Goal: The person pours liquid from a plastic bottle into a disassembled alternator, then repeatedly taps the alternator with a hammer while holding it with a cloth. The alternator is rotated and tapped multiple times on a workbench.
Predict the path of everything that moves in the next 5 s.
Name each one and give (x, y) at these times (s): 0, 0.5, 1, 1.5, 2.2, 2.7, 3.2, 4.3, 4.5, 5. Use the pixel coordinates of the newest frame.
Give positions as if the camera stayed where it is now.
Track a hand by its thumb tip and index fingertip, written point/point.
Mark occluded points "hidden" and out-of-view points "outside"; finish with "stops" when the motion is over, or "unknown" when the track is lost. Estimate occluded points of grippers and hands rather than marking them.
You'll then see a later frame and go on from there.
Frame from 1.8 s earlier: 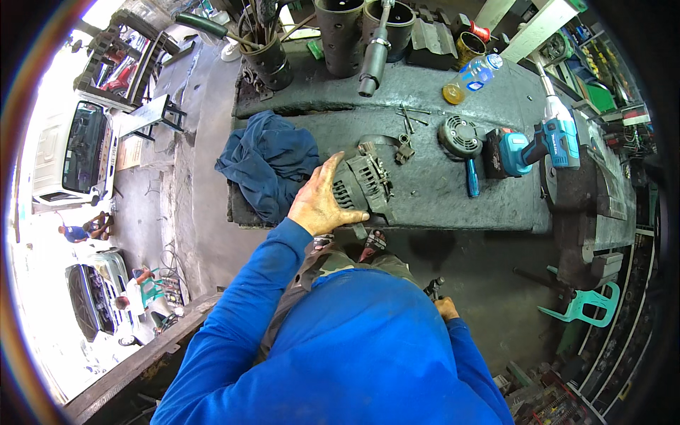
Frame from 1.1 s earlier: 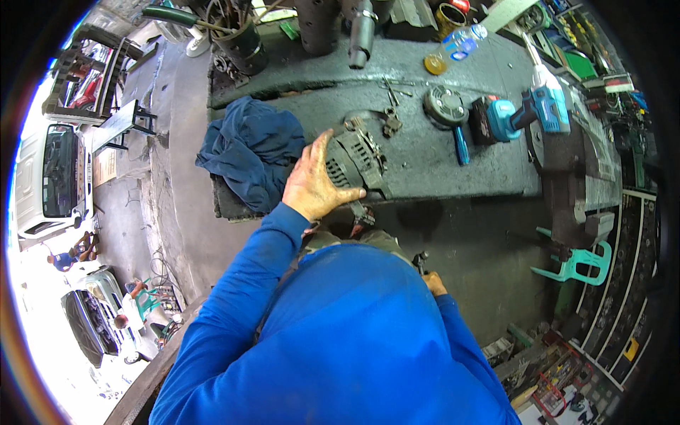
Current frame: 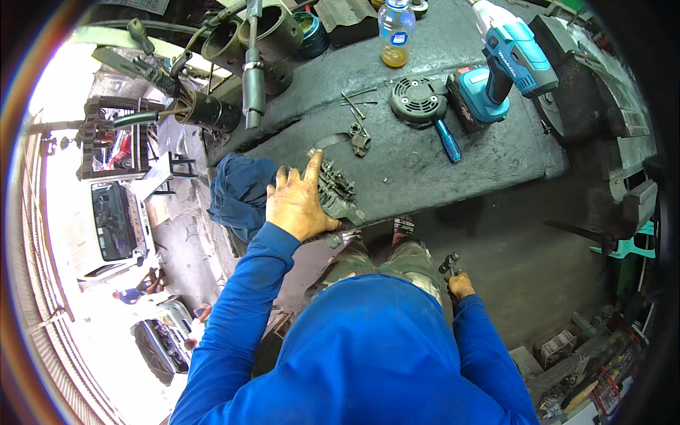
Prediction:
gray metal alternator: (327, 192) (294, 224) (297, 230) (294, 234) (328, 191) (329, 192) (326, 196) (330, 197) stops
ball-peen hammer: (453, 272) (460, 281) (454, 263) (455, 272) (453, 268) (426, 262) (375, 230) (364, 233) (402, 239) (414, 247)
left hand: (333, 222)/(314, 150) (302, 254)/(263, 197) (308, 262)/(266, 210) (309, 269)/(267, 222) (333, 221)/(313, 155) (331, 216)/(325, 140) (326, 209)/(332, 131) (331, 211)/(346, 134) (331, 211)/(345, 135) (325, 209)/(339, 130)
right hand: (444, 276)/(448, 282) (456, 287)/(459, 291) (448, 269)/(452, 271) (450, 277)/(455, 282) (450, 275)/(451, 276) (412, 258)/(415, 254) (358, 226)/(359, 223) (372, 237)/(372, 231) (392, 239)/(389, 241) (404, 245)/(403, 247)

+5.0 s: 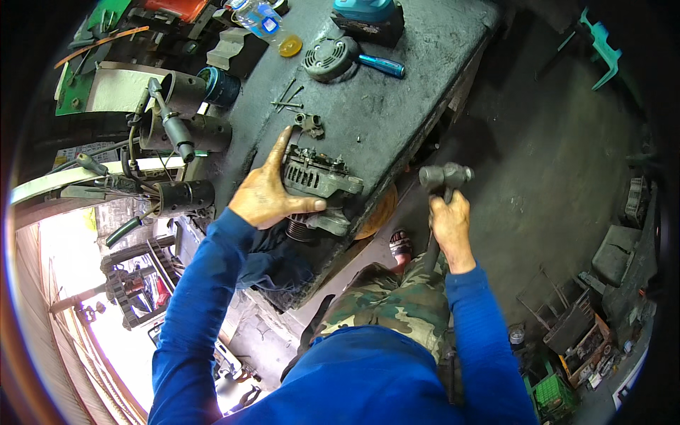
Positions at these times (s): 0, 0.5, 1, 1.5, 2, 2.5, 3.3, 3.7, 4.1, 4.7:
gray metal alternator: (317, 189) (310, 189) (310, 189) (310, 189) (310, 189) (310, 189) (310, 189) (310, 189) (310, 189) (334, 206)
ball-peen hammer: (445, 193) (467, 240) (471, 235) (481, 242) (469, 246) (470, 247) (495, 217) (485, 234) (461, 265) (433, 228)
dark blue cloth: (274, 261) (274, 261) (274, 261) (274, 261) (260, 269) (233, 253) (183, 276) (236, 244) (289, 173) (301, 174)
left hand: (318, 204)/(283, 128) (249, 242)/(239, 232) (236, 265)/(223, 270) (227, 274)/(230, 278) (229, 298)/(234, 280) (185, 271)/(197, 264) (179, 315)/(183, 300) (218, 247)/(212, 231) (307, 194)/(302, 154) (296, 193)/(284, 135)
right hand: (433, 198)/(435, 201) (460, 245)/(462, 243) (466, 241)/(467, 236) (475, 249)/(476, 245) (463, 254)/(465, 248) (466, 257)/(470, 250) (491, 230)/(493, 224) (480, 242)/(483, 236) (454, 271)/(459, 267) (432, 234)/(437, 233)

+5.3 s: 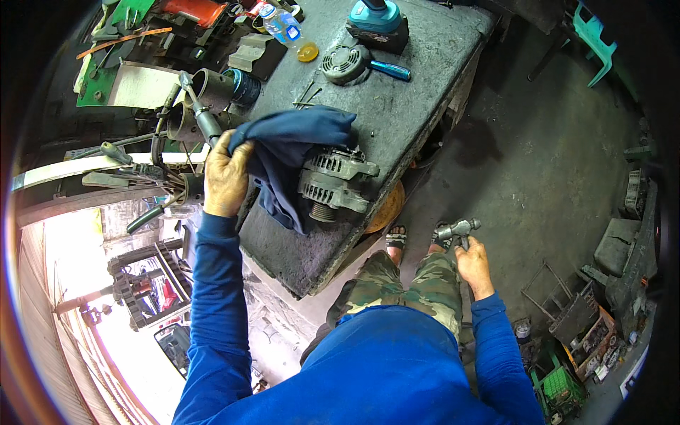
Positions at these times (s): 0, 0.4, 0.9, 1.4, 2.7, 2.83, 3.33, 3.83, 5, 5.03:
gray metal alternator: (333, 180) (333, 180) (347, 199) (365, 195) (370, 191) (369, 193) (372, 195) (371, 194) (372, 199) (373, 199)
ball-peen hammer: (462, 240) (458, 244) (437, 227) (415, 185) (408, 189) (425, 183) (377, 206) (421, 193) (427, 187) (397, 198)
dark blue cloth: (285, 152) (325, 154) (331, 148) (333, 149) (333, 145) (334, 146) stops
left hand: (257, 145)/(259, 135) (307, 184)/(294, 163) (345, 187)/(301, 129) (339, 188)/(311, 126) (338, 187)/(318, 124) (340, 185)/(318, 124) (343, 186)/(325, 122) (339, 184)/(317, 123) (341, 191)/(320, 126) (341, 192)/(320, 127)
right hand: (458, 246)/(460, 241) (454, 249)/(452, 246) (430, 233)/(436, 230) (402, 193)/(399, 191) (403, 190)/(402, 195) (398, 197)/(397, 203) (387, 203)/(386, 205) (403, 199)/(401, 205) (411, 188)/(407, 196) (402, 197)/(399, 203)

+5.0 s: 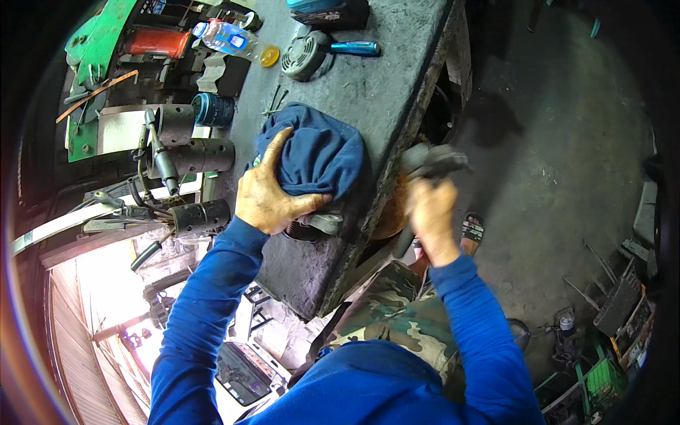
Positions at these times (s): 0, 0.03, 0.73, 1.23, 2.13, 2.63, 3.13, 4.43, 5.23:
gray metal alternator: (313, 218) (315, 217) (314, 211) (314, 211) (314, 207) (311, 207) (314, 204) (309, 211) (314, 201)
ball-peen hammer: (430, 177) (397, 196) (411, 185) (382, 203) (450, 161) (378, 198) (457, 161) (374, 197) (379, 202)
dark blue cloth: (313, 151) (313, 151) (313, 144) (313, 146) (315, 142) (313, 143) (316, 138) stops
left hand: (323, 200)/(285, 130) (323, 200)/(286, 130) (319, 193)/(284, 123) (319, 192)/(283, 124) (321, 188)/(284, 118) (319, 186)/(284, 116) (324, 183)/(288, 108) (320, 186)/(284, 114) (320, 184)/(283, 114)
right hand: (411, 182)/(408, 192) (401, 194)/(400, 201) (403, 197)/(405, 201) (392, 199)/(394, 203) (424, 172)/(418, 181) (387, 200)/(387, 201) (430, 168)/(427, 167) (396, 192)/(393, 191) (392, 193)/(397, 199)

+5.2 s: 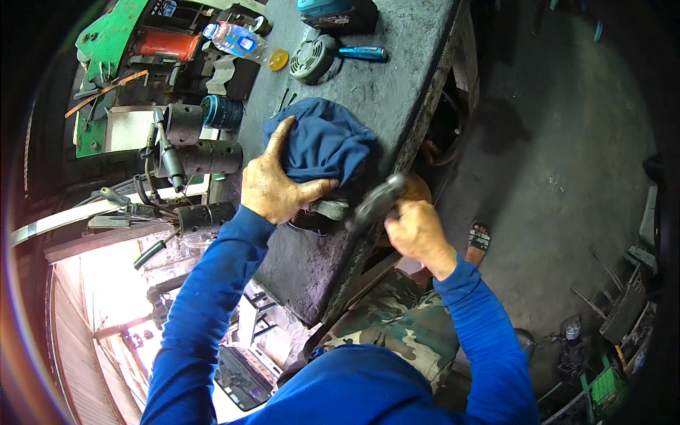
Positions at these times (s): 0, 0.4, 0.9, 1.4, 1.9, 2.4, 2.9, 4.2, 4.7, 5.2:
gray metal alternator: (320, 207) (322, 207) (321, 206) (317, 183) (317, 183) (317, 183) (317, 183) (312, 174) (308, 170) (304, 152)
ball-peen hammer: (386, 210) (379, 219) (443, 208) (538, 277) (552, 205) (528, 86) outside outside stops
dark blue cloth: (321, 142) (324, 143) (323, 142) (313, 141) (298, 147) (287, 194) (283, 171) (267, 193) stops
left hand: (327, 191)/(290, 120) (328, 185)/(287, 117) (330, 182)/(291, 119) (260, 161)/(269, 158) (230, 142)/(256, 131) (221, 268)/(220, 246) (287, 213)/(252, 215) (362, 234)/(300, 209) (355, 214)/(325, 204) (403, 161)/(399, 152)
right hand: (399, 201)/(404, 207) (389, 220)/(390, 219) (438, 224)/(440, 224) (533, 285)/(535, 278) (552, 217)/(555, 212) (536, 106)/(532, 100) outside (387, 184)/(395, 150) (361, 168)/(369, 141) (310, 137)/(320, 95)

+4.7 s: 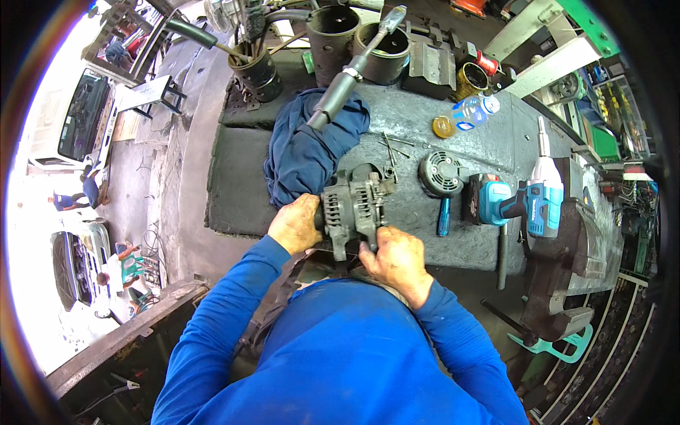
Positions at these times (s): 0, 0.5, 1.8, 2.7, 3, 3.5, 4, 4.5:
gray metal alternator: (352, 211) (372, 244) (359, 206) (353, 206) stops
dark blue cloth: (309, 146) (309, 146) (309, 146) (266, 153) (239, 134) (238, 128) (225, 138) (217, 156)
left hand: (320, 230)/(319, 202) (375, 283)/(376, 258) (342, 224)/(332, 157) (207, 154)/(225, 153) (186, 173)/(197, 151) (191, 140)/(217, 121) (169, 147)/(203, 142) (182, 180)/(204, 159)
right hand: (361, 247)/(381, 245) (381, 227)/(413, 224) (360, 253)/(375, 242) (364, 241)/(378, 242) (363, 241)/(378, 244) (358, 240)/(374, 244) (368, 249)/(386, 247) (251, 205)/(257, 194)

